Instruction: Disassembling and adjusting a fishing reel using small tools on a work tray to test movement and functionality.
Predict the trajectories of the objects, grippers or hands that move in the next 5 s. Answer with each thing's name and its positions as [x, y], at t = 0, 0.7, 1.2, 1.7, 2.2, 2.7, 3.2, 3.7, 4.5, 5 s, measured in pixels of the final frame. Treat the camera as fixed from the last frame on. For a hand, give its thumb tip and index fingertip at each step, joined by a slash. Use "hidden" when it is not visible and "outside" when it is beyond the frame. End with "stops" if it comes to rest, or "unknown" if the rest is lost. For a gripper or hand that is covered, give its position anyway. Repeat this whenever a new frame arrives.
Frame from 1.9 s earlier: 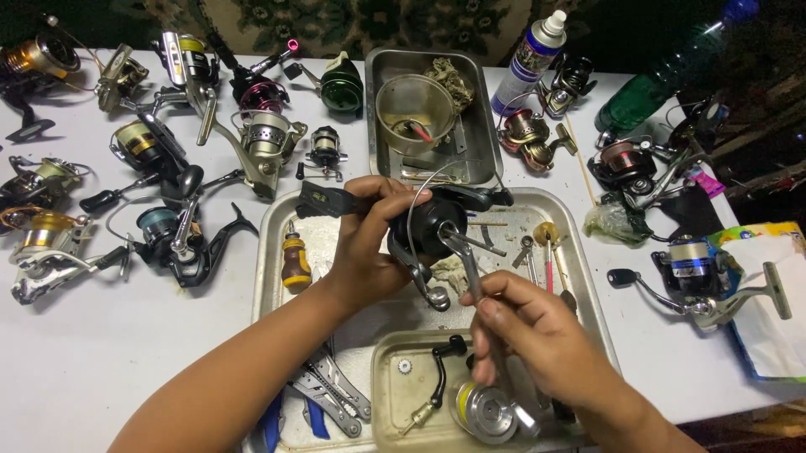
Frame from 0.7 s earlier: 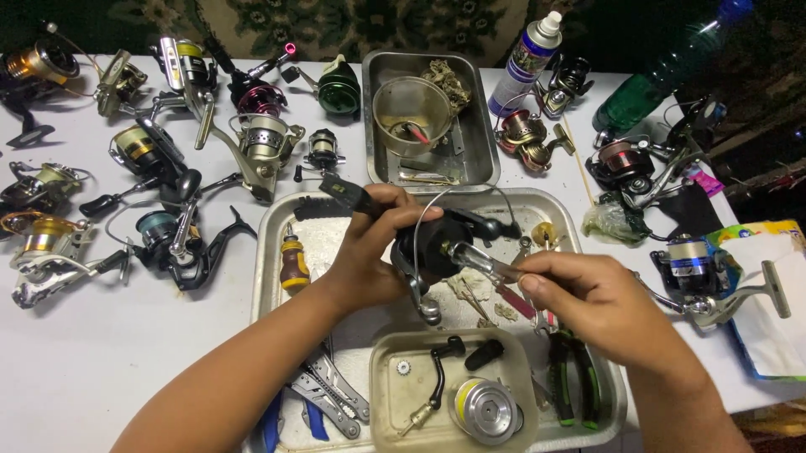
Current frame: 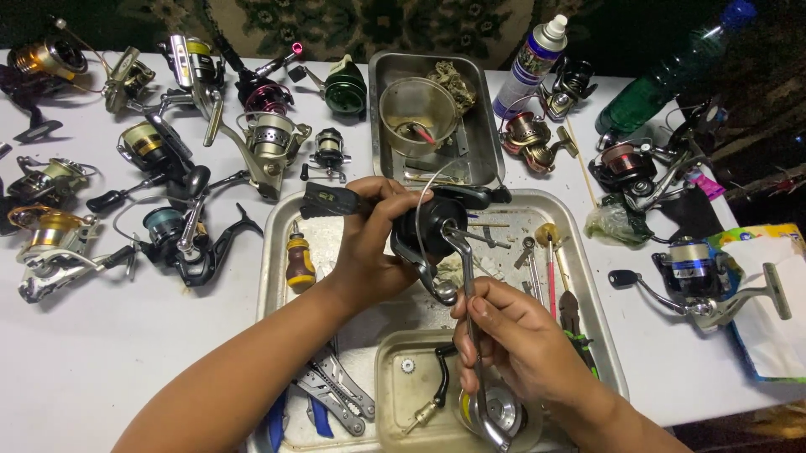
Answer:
black spinning reel without spool: [423, 228] [438, 251] [432, 236] [426, 232] [431, 238] [444, 251] [429, 205] [416, 200] [443, 260] [423, 242]
long silver offset ring wrench: [474, 335] [543, 297] [533, 305] [489, 330] [509, 319] [554, 301] [670, 274] [605, 285] [599, 275] [599, 275]
left hand: [438, 238]/[424, 194] [447, 268]/[451, 223] [439, 259]/[439, 210] [435, 243]/[430, 199] [445, 257]/[439, 209] [451, 263]/[462, 226] [448, 240]/[427, 189] [390, 182]/[414, 149] [428, 230]/[460, 195] [397, 211]/[432, 170]
right hand: [474, 303]/[458, 318] [516, 275]/[497, 282] [522, 294]/[506, 297] [484, 307]/[464, 309] [497, 298]/[470, 296] [532, 282]/[510, 282] [669, 250]/[651, 231] [604, 261]/[596, 247] [506, 253]/[495, 224] [603, 326]/[570, 330]

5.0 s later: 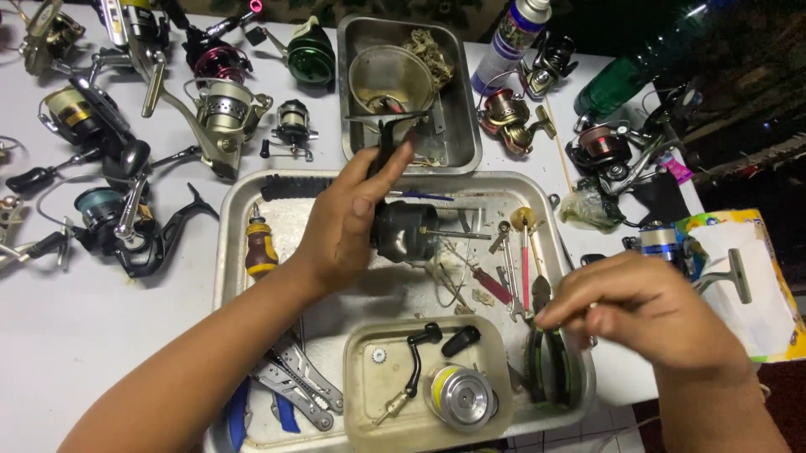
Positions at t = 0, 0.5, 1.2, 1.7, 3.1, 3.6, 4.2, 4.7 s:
black spinning reel without spool: [393, 230] [418, 239] [448, 228] [427, 226] [419, 229] [418, 229] [419, 234] [397, 212]
left hand: [363, 198]/[404, 150] [400, 215]/[424, 163] [428, 224]/[437, 173] [405, 190]/[412, 186] [385, 194]/[394, 189] [385, 196]/[396, 191] [384, 201]/[396, 193] [359, 170]/[374, 171]
right hand: [580, 323]/[545, 326] [516, 258]/[507, 202] [478, 284]/[514, 202] [492, 262]/[478, 267] [564, 276]/[555, 241] [554, 252]/[538, 237] [515, 302]/[490, 314] [643, 221]/[639, 209]

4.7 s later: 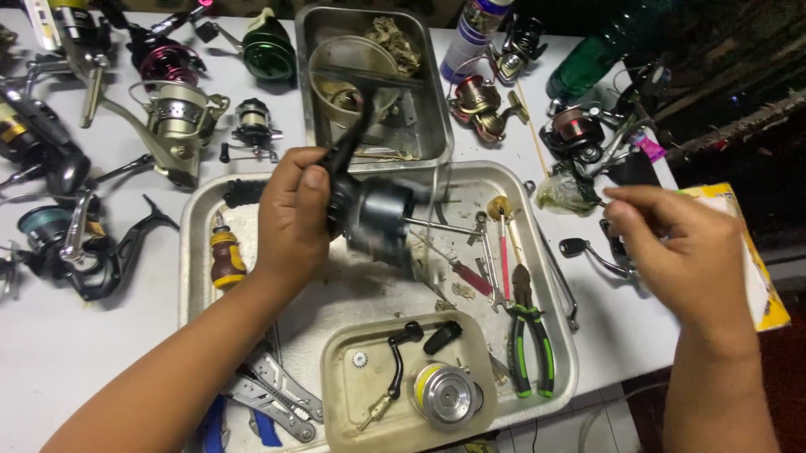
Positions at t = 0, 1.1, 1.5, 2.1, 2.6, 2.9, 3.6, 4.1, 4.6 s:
black spinning reel without spool: [363, 213] [358, 193] [360, 189] [376, 207] [377, 229] [379, 225] [382, 224] [382, 233] [383, 245]
long silver offset ring wrench: [553, 257] [620, 233] [586, 246] [568, 195] [541, 261] [527, 264] [497, 282] [484, 289] [489, 296]
left hand: [317, 171]/[336, 171] [328, 170]/[346, 173] [344, 203]/[349, 147] [372, 245]/[361, 155] [364, 221]/[385, 181] [365, 221]/[385, 185] [367, 231]/[378, 183] [361, 238]/[377, 184] [359, 243]/[386, 197]
right hand: [614, 205]/[609, 192] [619, 256]/[618, 243] [585, 264]/[582, 226] [553, 212]/[543, 169] [531, 267]/[528, 235] [522, 270]/[519, 240] [482, 283]/[474, 252] [471, 296]/[464, 258] [467, 301]/[462, 265]

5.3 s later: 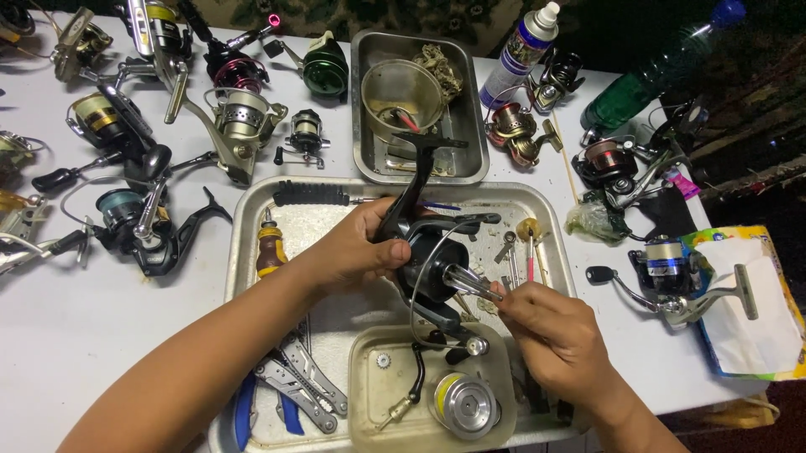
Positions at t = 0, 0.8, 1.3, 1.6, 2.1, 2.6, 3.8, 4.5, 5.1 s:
black spinning reel without spool: [423, 257] [422, 274] [426, 259] [419, 225] [429, 230] [443, 252] [435, 244] [437, 240] [435, 234]
long silver offset ring wrench: [523, 308] [528, 310] [542, 300] [636, 258] [581, 270] [587, 265] stops
left hand: [406, 251]/[430, 220] [413, 266]/[428, 253] [403, 251]/[434, 227] [401, 201]/[415, 185] [404, 199]/[415, 204] [420, 222]/[427, 221] [417, 222]/[423, 212] [412, 224]/[421, 206] [410, 215]/[419, 202]
right hand: [502, 317]/[495, 289] [517, 309]/[490, 301] [530, 305]/[513, 282] [636, 255]/[624, 228] [577, 256]/[575, 242] [525, 244]/[518, 241] [559, 282]/[548, 259] [534, 234]/[531, 208] [632, 235]/[623, 219]

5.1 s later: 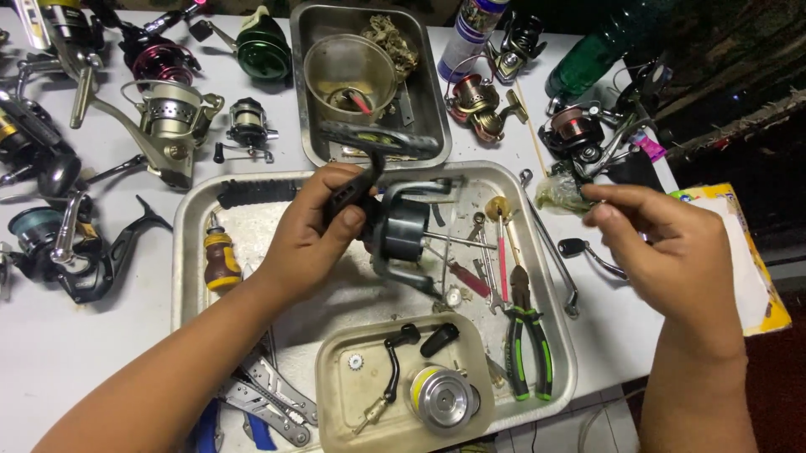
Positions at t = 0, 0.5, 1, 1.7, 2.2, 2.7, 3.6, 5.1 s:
black spinning reel without spool: [389, 228] [362, 195] [362, 205] [372, 225] [363, 227] [357, 219] [370, 236] [374, 264]
long silver offset ring wrench: [550, 243] [551, 243] [586, 231] [518, 233] [508, 278] [496, 286] [449, 295] [455, 305]
left hand: [358, 211]/[370, 193] [354, 201]/[341, 170] [339, 186]/[351, 168] [321, 206]/[384, 191] [343, 205]/[365, 179] [341, 196]/[353, 180] [354, 216]/[363, 191] [377, 236]/[372, 229]
right hand: [598, 209]/[588, 193] [548, 228]/[547, 222] [587, 217]/[581, 213] [519, 256]/[516, 224] [514, 285]/[510, 252] [502, 287]/[497, 256] [448, 292]/[434, 277] [465, 304]/[438, 291]

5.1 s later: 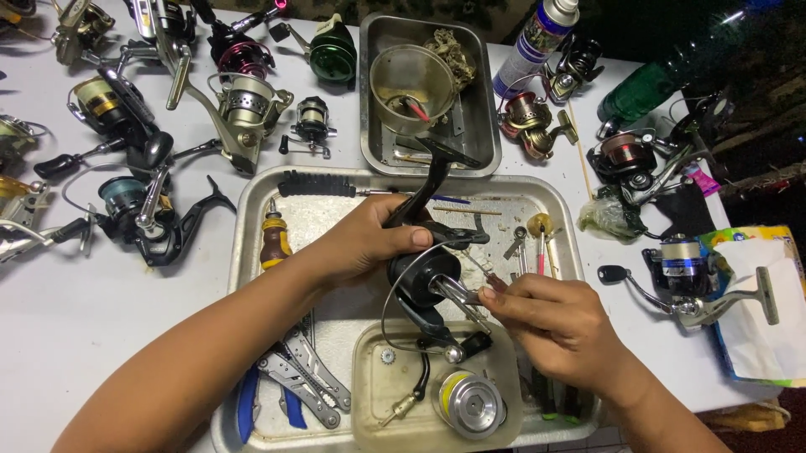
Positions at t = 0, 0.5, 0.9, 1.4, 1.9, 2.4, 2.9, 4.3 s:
black spinning reel without spool: [421, 264] [412, 222] [425, 204] [432, 219] [451, 245] [445, 233] [446, 230] [443, 204]
long silver offset ring wrench: [518, 306] [624, 271] [626, 245] [591, 247] stops
left hand: [429, 237]/[421, 231] [404, 171]/[418, 196] [407, 171]/[419, 183] [414, 187]/[421, 198] [437, 216]/[436, 218] [424, 215]/[434, 206] [423, 216]/[429, 206] [420, 211]/[419, 185]
right hand: [506, 314]/[483, 297] [574, 290]/[572, 263] [594, 226]/[594, 211] [585, 211]/[587, 204] [538, 256]/[525, 254] [608, 265]/[595, 244] [569, 276]/[552, 261] [597, 230]/[591, 202]

